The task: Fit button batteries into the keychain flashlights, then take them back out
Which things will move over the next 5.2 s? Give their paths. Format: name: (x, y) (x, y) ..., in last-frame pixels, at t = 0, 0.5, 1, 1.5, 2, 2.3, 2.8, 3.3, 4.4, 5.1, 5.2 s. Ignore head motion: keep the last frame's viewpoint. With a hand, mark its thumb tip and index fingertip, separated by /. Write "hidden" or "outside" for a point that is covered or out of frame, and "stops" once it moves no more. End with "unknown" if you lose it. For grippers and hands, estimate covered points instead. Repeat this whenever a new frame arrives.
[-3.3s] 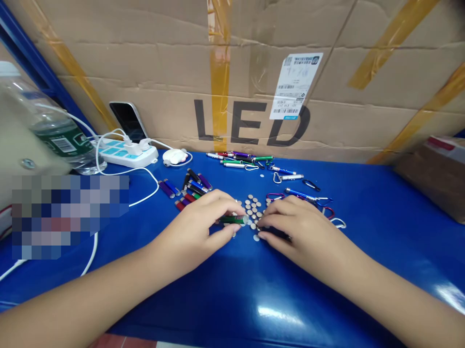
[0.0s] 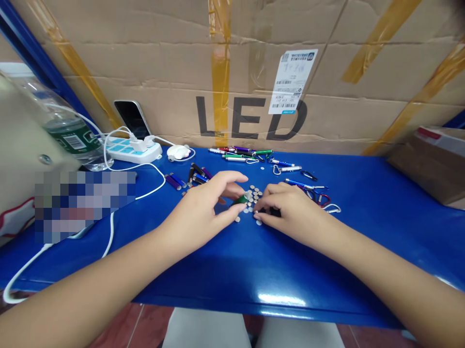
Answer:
green flashlight body: (241, 200) (247, 206) (242, 202) (235, 194) (237, 198) (239, 201) (240, 205) (241, 208) (248, 213) (239, 198) (238, 198)
silver button battery: (259, 222) (259, 222) (259, 222) (259, 222) (260, 222) (260, 222) (263, 219) (261, 220) (259, 206) hidden hidden
left hand: (241, 206)/(246, 182) (247, 214)/(252, 189) (242, 208)/(245, 184) (236, 200)/(239, 175) (239, 204)/(242, 181) (240, 207)/(244, 185) (243, 211)/(247, 189) (244, 214)/(249, 193) (248, 218)/(257, 196) (237, 203)/(243, 179) (237, 203)/(243, 179)
right hand: (256, 214)/(254, 215) (262, 206)/(263, 207) (264, 203)/(256, 202) (249, 223)/(245, 220) (262, 220)/(258, 223) (264, 219)/(261, 221) (264, 216)/(264, 222) (263, 220)/(263, 217) (261, 206)/(261, 205) (245, 220)/(241, 221) (248, 216)/(244, 217)

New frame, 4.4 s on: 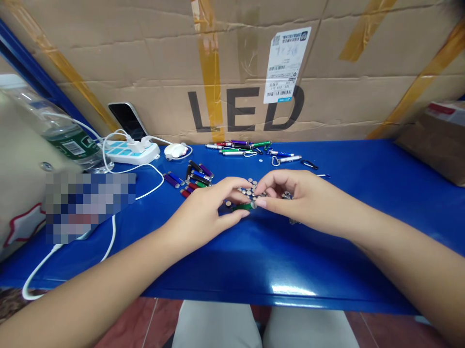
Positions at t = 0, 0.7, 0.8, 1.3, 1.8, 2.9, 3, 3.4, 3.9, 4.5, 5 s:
green flashlight body: (244, 206) (235, 192) (234, 191) (237, 200) (235, 196) (236, 202) (236, 201) (245, 199) (240, 197) (240, 202) (235, 196)
silver button battery: hidden (239, 213) (241, 209) (246, 197) hidden hidden hidden hidden hidden hidden hidden
silver button battery: hidden hidden hidden hidden (294, 209) (255, 198) (255, 197) hidden hidden hidden hidden
left hand: (245, 211)/(252, 188) (232, 197)/(237, 172) (233, 197)/(237, 172) (240, 206)/(245, 181) (236, 201)/(240, 183) (246, 205)/(255, 195) (246, 204)/(255, 196) (245, 202)/(257, 196) (251, 200)/(259, 194) (245, 205)/(256, 197) (243, 198)/(251, 191)
right hand: (256, 198)/(256, 197) (243, 213)/(239, 214) (245, 209)/(242, 210) (251, 197)/(245, 196) (293, 209)/(293, 210) (261, 198)/(259, 200) (261, 198)/(259, 199) (258, 193)/(261, 203) (260, 194)/(262, 201) (256, 196)/(271, 217) (304, 184)/(306, 189)

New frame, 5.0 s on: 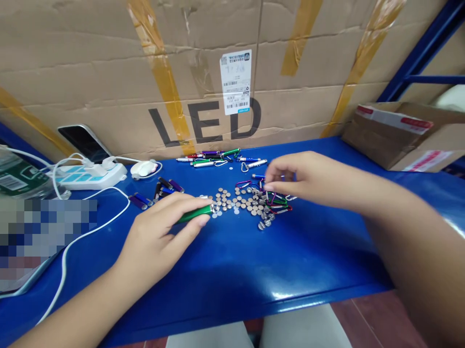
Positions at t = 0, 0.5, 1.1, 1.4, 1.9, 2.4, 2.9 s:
green flashlight body: (196, 213) (197, 221) (203, 222) (205, 232) (203, 227) (215, 233) (208, 215)
green carabiner with end cap: (278, 202) (276, 200) (261, 202) (234, 229) (226, 222) (227, 214) (230, 205)
left hand: (204, 214)/(212, 205) (203, 221)/(212, 213) (211, 222)/(220, 211) (227, 226)/(221, 239) (221, 221)/(208, 242) (223, 230)/(219, 251) (217, 207)/(221, 210)
right hand: (262, 190)/(266, 194) (285, 198)/(283, 204) (272, 210)/(274, 211) (232, 230)/(236, 229) (230, 227)/(238, 225) (228, 217)/(231, 213) (232, 214)/(238, 211)

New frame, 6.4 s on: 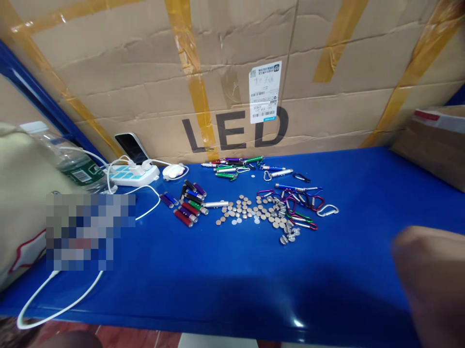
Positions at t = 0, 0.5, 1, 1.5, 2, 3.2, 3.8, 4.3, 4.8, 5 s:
silver flashlight body: (215, 204) (215, 204) (218, 202) (221, 201) (241, 221) (242, 222) (239, 215) (240, 218) (240, 218) (237, 214)
silver button battery: hidden hidden hidden hidden (282, 240) (252, 220) (247, 216) (249, 218) hidden hidden
silver button battery: hidden hidden hidden hidden hidden hidden hidden (258, 217) (246, 218) hidden

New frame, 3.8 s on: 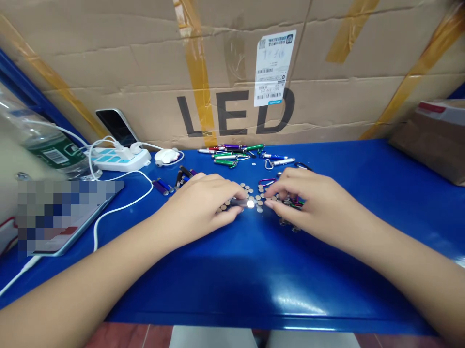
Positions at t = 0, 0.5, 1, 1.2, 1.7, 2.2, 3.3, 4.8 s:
silver button battery: hidden hidden hidden hidden (259, 207) (259, 206) (252, 195) hidden
right hand: (270, 199)/(266, 200) (263, 202)/(261, 205) (259, 206)/(253, 203) (263, 202)/(258, 195) (260, 208)/(261, 205) (263, 206)/(262, 210) (265, 198)/(252, 199) (257, 192)/(255, 191)

